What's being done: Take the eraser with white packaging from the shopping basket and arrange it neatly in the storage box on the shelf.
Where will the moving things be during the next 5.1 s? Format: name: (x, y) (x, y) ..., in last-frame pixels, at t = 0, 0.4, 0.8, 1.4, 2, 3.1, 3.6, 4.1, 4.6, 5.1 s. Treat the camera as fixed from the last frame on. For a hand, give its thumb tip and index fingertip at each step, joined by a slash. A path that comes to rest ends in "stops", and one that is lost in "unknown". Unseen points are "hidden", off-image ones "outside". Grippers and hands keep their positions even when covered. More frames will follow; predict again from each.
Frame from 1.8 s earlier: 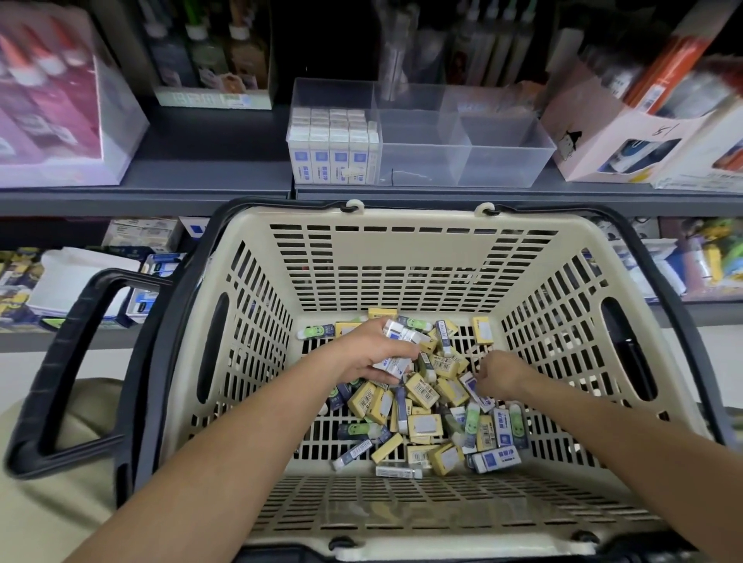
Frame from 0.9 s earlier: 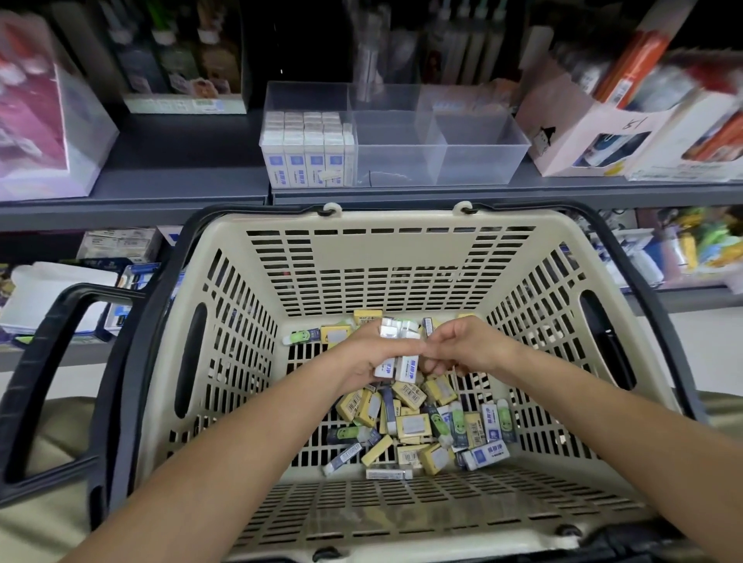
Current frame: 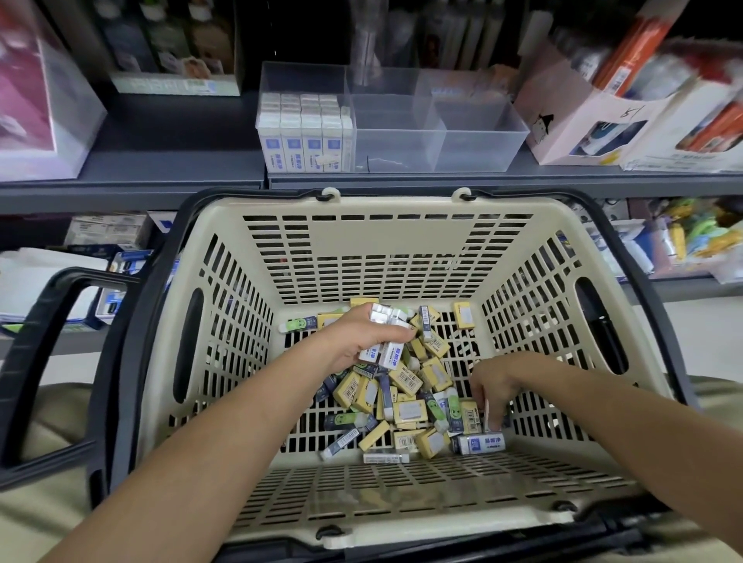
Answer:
bunch of white erasers: (385, 335) (385, 337) (371, 325) (376, 307) (365, 281) (320, 196) (298, 166) (298, 162) (278, 149) (262, 138)
white eraser with blue label: (488, 416) (474, 412) (452, 331) (439, 310) (425, 281) (386, 180) (355, 98) (347, 59) (339, 99) hidden
white eraser with blue label: (481, 443) (468, 445) (420, 341) (405, 309) (392, 289) (390, 368) (390, 368) hidden hidden hidden
left hand: (414, 337)/(403, 324) (415, 339)/(401, 324) (401, 316)/(383, 305) (408, 296)/(392, 289) (388, 287)/(378, 268) (360, 182)/(334, 168) (327, 149)/(308, 133) (328, 150)/(306, 133) (304, 128)/(284, 122) (287, 108)/(276, 112)
right hand: (488, 430)/(482, 406) (471, 447)/(471, 435) (428, 353)/(429, 346) (404, 326)/(409, 321) (393, 308)/(399, 300) (385, 191)/(380, 174) (368, 120)/(362, 90) (362, 71)/(366, 63) (351, 98)/(347, 105) (268, 153)/(264, 99)

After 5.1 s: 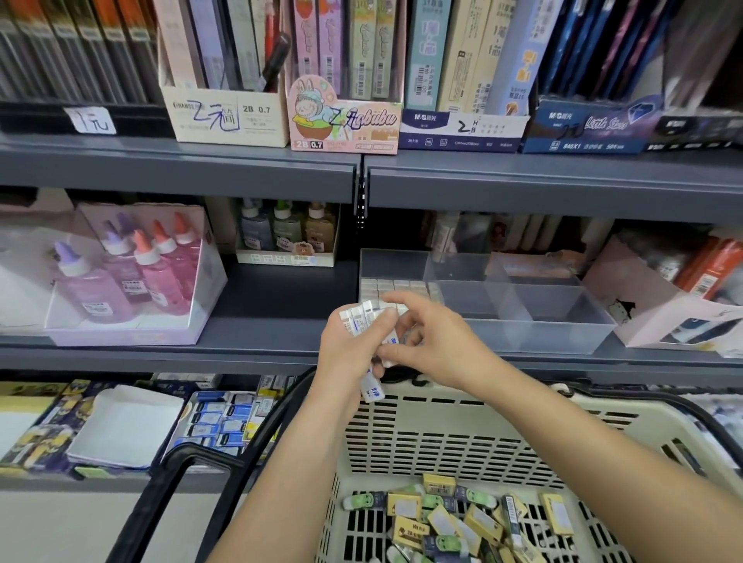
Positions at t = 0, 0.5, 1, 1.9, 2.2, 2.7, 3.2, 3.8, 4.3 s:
bunch of white erasers: (367, 331) (347, 329) (342, 328) (342, 317) (333, 318) (337, 320) (341, 319) (349, 314) (337, 313)
white eraser with blue label: hidden (390, 255) (369, 279) (366, 279) hidden hidden hidden hidden hidden
white eraser with blue label: hidden hidden hidden hidden (396, 279) (379, 248) (368, 275) hidden hidden
white eraser with blue label: hidden hidden hidden hidden hidden hidden hidden (373, 309) (379, 265)
left hand: (393, 309)/(381, 307) (352, 290)/(355, 299) (343, 292)/(349, 300) (336, 288)/(348, 296) (325, 285)/(340, 296) (333, 289)/(344, 298) (341, 294)/(348, 299) (363, 301)/(365, 293) (354, 302)/(351, 298)
right hand: (374, 348)/(374, 300) (389, 250)/(391, 239) (373, 268)/(372, 282) (350, 348)/(358, 341) (407, 267)/(399, 253) (377, 235)/(389, 239) (357, 264)/(367, 274) (362, 281)/(354, 284) (370, 244)/(387, 250)

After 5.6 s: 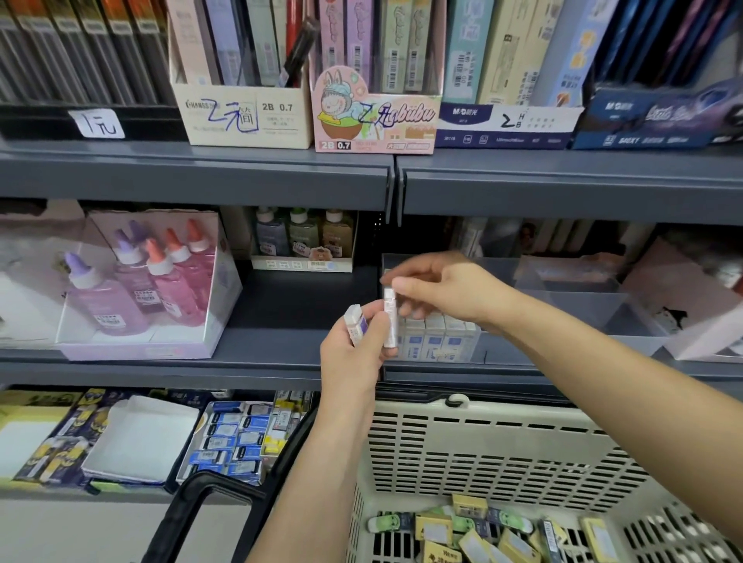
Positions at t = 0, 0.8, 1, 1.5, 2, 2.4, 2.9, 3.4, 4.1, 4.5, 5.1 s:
white eraser with blue label: hidden hidden hidden hidden hidden hidden outside outside (480, 559) (463, 551) outside
white eraser with blue label: (390, 318) (392, 270) (391, 271) hidden hidden hidden hidden hidden hidden hidden hidden
white eraser with blue label: hidden (364, 320) (368, 314) (381, 305) (393, 259) (391, 264) hidden hidden hidden hidden hidden
left hand: (385, 313)/(392, 303) (371, 311)/(375, 307) (374, 320)/(366, 304) (368, 321)/(370, 301) (385, 334)/(384, 310) (384, 334)/(385, 311) (461, 387)/(474, 396) outside/(486, 549) (471, 537)/(468, 544) (462, 548)/(458, 541) outside
right hand: (390, 287)/(383, 285) (392, 256)/(386, 254) (395, 261)/(387, 259) (390, 278)/(385, 278) (403, 248)/(398, 246) (405, 261)/(395, 257) (522, 399)/(517, 408) outside outside outside outside

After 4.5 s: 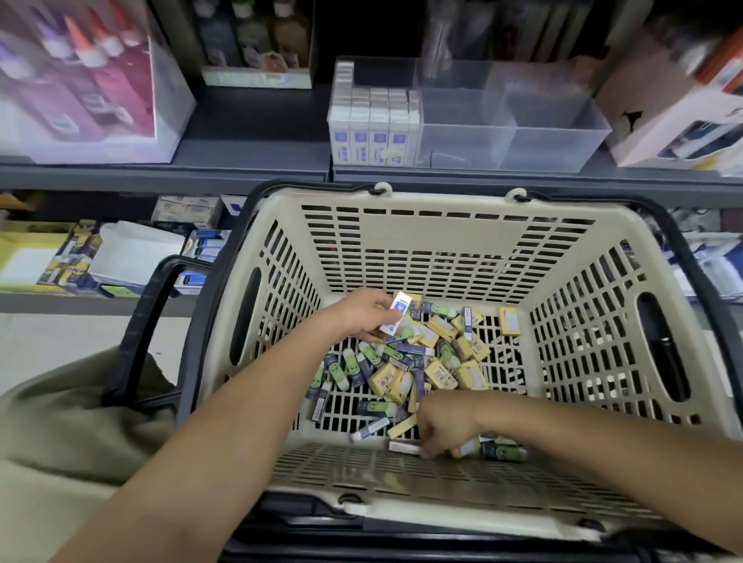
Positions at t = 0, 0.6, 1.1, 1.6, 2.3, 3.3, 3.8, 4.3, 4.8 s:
white eraser with blue label: (396, 312) (406, 329) hidden hidden hidden hidden hidden hidden hidden
white eraser with blue label: (405, 448) (402, 360) hidden hidden hidden hidden hidden hidden hidden
small bunch of white erasers: hidden hidden (395, 335) (392, 333) (370, 293) (376, 298) (349, 279) (362, 290) (366, 245)
left hand: (398, 316)/(398, 315) (414, 349)/(417, 344) (421, 329)/(418, 332) (415, 340)/(413, 333) (391, 295)/(384, 288) (395, 300)/(387, 293) (366, 279)/(359, 271) (380, 292)/(375, 285) (404, 232)/(405, 236)
right hand: (419, 451)/(442, 448) (417, 356)/(418, 360) (494, 406)/(481, 392) (487, 409)/(482, 395) (416, 385)/(402, 342) (455, 407)/(448, 398) (387, 362)/(372, 344) (401, 325)/(393, 321) (421, 222)/(407, 216)

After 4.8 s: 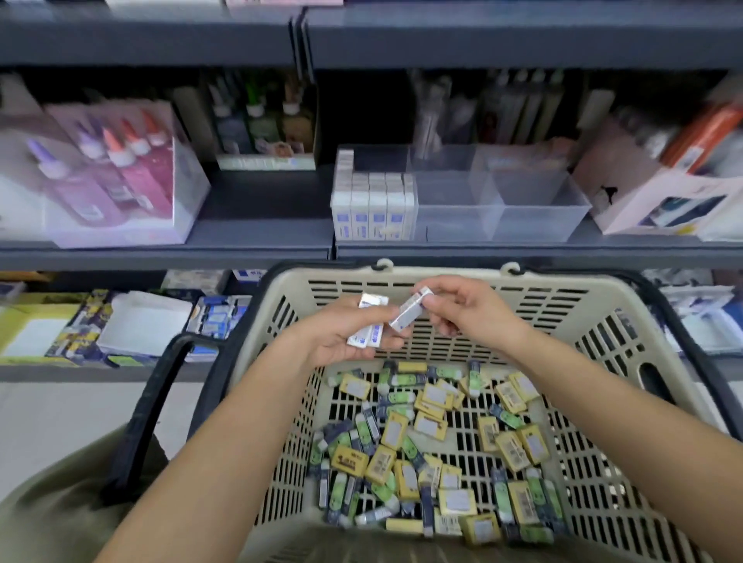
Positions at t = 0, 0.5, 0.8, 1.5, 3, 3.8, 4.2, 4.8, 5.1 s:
small bunch of white erasers: (368, 320) (340, 206) (315, 197) (305, 197) hidden hidden hidden hidden hidden
white eraser with blue label: (411, 309) (409, 202) (390, 139) (346, 145) hidden hidden hidden hidden hidden
white eraser with blue label: hidden hidden hidden hidden (303, 192) (318, 176) (372, 148) (361, 170) (361, 170)
left hand: (405, 308)/(405, 310) (369, 203)/(369, 203) (332, 201)/(326, 194) (323, 193)/(316, 186) (307, 185)/(306, 173) (329, 190)/(318, 170) (342, 202)/(331, 180) (342, 203)/(332, 184) (333, 201)/(325, 185)
right hand: (421, 298)/(406, 292) (426, 197)/(425, 188) (404, 132)/(401, 125) (350, 129)/(343, 131) (361, 163)/(354, 170) (331, 165)/(325, 155) (382, 138)/(374, 134) (374, 158)/(364, 158) (401, 171)/(389, 162)

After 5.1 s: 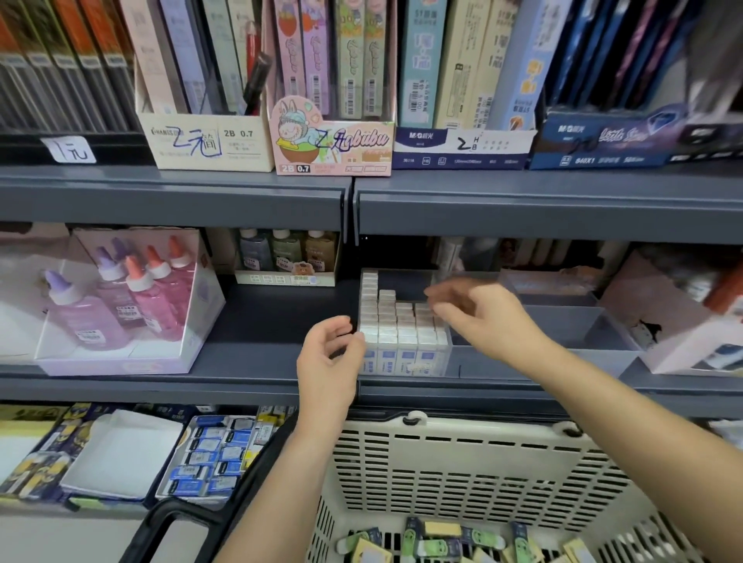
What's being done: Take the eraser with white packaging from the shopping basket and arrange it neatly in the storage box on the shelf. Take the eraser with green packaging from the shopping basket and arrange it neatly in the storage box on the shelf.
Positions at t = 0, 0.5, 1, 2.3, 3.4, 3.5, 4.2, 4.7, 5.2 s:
bunch of green erasers: hidden hidden hidden (416, 552) (423, 535) (414, 534) (357, 507) (385, 538) (403, 549)
green and navy eraser: hidden hidden (438, 549) outside (446, 518) (437, 527) hidden hidden hidden
green and navy eraser: hidden hidden hidden hidden hidden hidden (347, 558) (424, 534) (426, 551)
left hand: (359, 334)/(351, 317) (443, 466)/(448, 479) (419, 559)/(420, 539) (415, 548)/(417, 543) (451, 513)/(457, 519) (436, 510)/(441, 519) (379, 491)/(369, 480) (420, 530)/(405, 514) (435, 545)/(420, 525)
right hand: (434, 306)/(421, 298) (468, 498)/(463, 504) outside/(469, 549) outside/(456, 553) (439, 528)/(434, 513) (424, 554)/(415, 528) outside/(366, 552) (419, 550)/(429, 549) (486, 518)/(478, 529)

